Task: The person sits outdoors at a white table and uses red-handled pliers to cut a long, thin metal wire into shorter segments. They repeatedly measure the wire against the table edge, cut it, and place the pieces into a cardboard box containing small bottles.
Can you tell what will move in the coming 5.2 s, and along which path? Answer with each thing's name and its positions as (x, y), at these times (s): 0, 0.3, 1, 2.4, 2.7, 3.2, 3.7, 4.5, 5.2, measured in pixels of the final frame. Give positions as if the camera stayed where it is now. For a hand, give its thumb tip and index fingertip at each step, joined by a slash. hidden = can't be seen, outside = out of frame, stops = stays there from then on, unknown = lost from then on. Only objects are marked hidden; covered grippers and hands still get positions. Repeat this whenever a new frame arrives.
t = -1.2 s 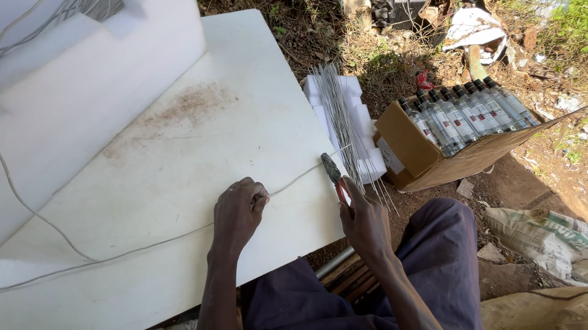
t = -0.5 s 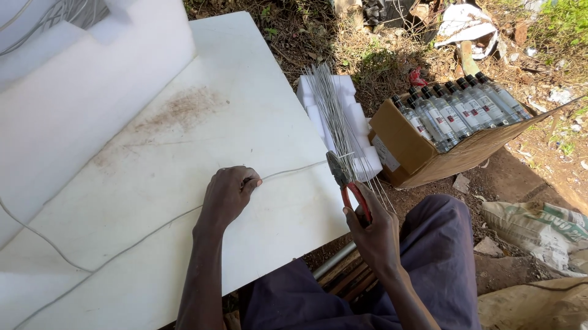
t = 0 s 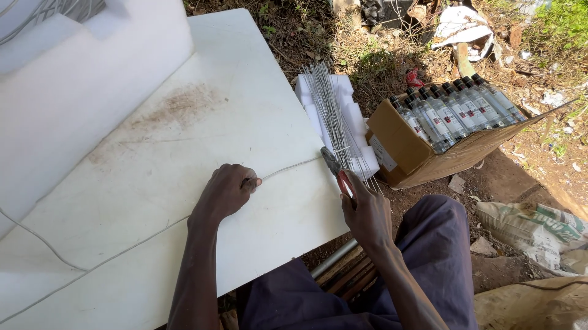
red-handled pliers: (339, 174) (336, 172) (325, 181) (331, 181) (309, 178) (316, 180) (317, 179) (324, 173) (330, 174)
long thin metal wire: (195, 214) (193, 212) (198, 208) (198, 217) (196, 219) (192, 219) (190, 227) stops
left hand: (253, 183)/(250, 198) (252, 185)/(247, 200) (258, 180)/(255, 190) (245, 191)/(245, 200) (247, 191)/(244, 201) (247, 196)/(246, 198) (218, 212)/(223, 212) (217, 212)/(224, 212) (220, 214)/(227, 215)
right hand: (344, 196)/(346, 169) (341, 196)/(341, 168) (331, 204)/(331, 177) (338, 205)/(333, 168) (319, 197)/(312, 168) (321, 202)/(320, 169) (322, 201)/(321, 168) (333, 191)/(324, 165) (338, 196)/(333, 169)

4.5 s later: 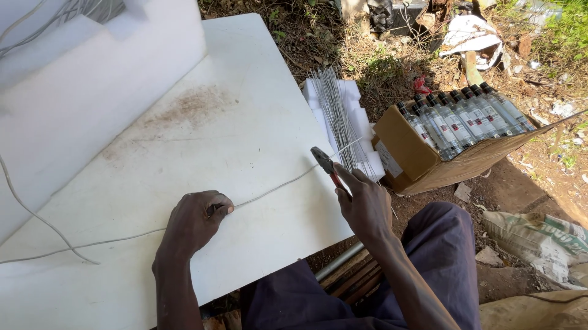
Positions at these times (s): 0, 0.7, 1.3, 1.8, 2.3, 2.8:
red-handled pliers: (331, 171) (337, 173) (337, 177) (350, 172) (342, 174) (335, 166)
long thin metal wire: (198, 219) (199, 217) (198, 220) (209, 209) (208, 214) (203, 216)
left hand: (224, 206)/(230, 207) (227, 208)/(233, 210) (241, 206)/(246, 208) (244, 193)/(247, 200) (245, 194)/(246, 199) (243, 194)/(242, 201)
right hand: (339, 190)/(331, 163) (343, 195)/(340, 167) (345, 197)/(341, 170) (355, 196)/(356, 169) (348, 195)/(345, 167) (342, 188)/(338, 163)

